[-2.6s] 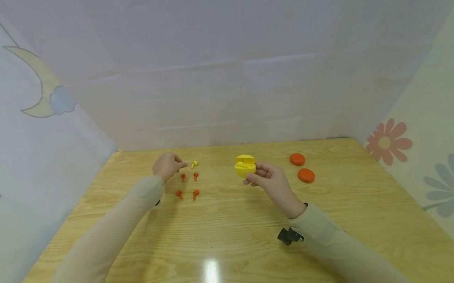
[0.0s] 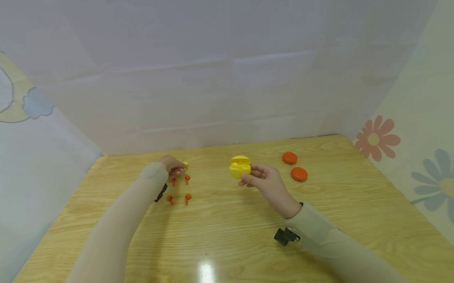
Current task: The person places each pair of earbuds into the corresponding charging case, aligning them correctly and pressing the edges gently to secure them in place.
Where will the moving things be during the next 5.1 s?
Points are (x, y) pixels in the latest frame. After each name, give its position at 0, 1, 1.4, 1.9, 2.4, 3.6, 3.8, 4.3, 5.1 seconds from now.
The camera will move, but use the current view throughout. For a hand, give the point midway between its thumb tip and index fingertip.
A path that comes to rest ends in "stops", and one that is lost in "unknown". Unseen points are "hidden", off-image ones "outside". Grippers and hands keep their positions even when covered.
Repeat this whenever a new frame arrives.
yellow earbud: (186, 164) (184, 160) (182, 161) (185, 165) (186, 168) (209, 170) (213, 171) (217, 169) (231, 166)
left hand: (190, 169) (185, 164) (186, 165) (188, 170) (188, 176) (214, 179) (219, 179) (223, 178) (238, 174)

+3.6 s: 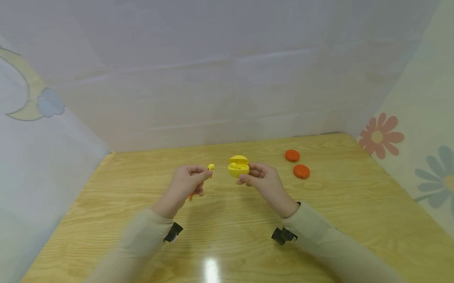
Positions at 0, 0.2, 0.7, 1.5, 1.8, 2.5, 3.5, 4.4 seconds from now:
yellow earbud: (211, 167) (215, 168) (220, 166) (233, 162) (237, 161) (242, 166) hidden hidden
left hand: (217, 175) (221, 175) (226, 174) (239, 170) (244, 168) (245, 168) (233, 160) (234, 165)

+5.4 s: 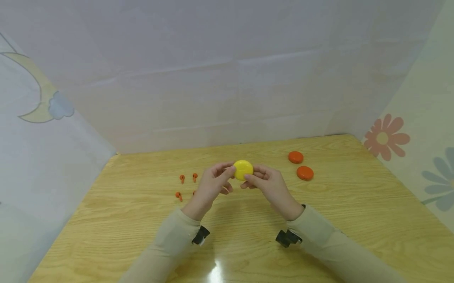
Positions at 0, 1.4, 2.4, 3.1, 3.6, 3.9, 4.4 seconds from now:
yellow charging case: (243, 170) (255, 162) (265, 157) (268, 156) (269, 155) (271, 158) (273, 168)
left hand: (241, 167) (255, 162) (266, 157) (268, 156) (271, 158) (272, 161) (275, 172)
right hand: (249, 172) (263, 161) (276, 155) (278, 155) (280, 155) (281, 158) (284, 168)

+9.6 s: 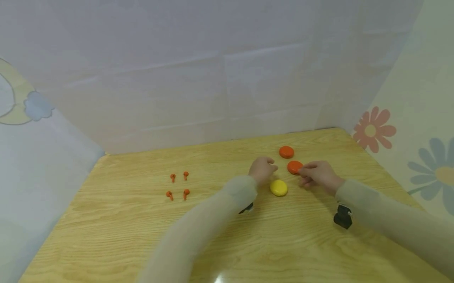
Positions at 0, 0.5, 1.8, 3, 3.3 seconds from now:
right hand: (305, 171) (308, 166) (303, 168) (302, 163) (298, 163)

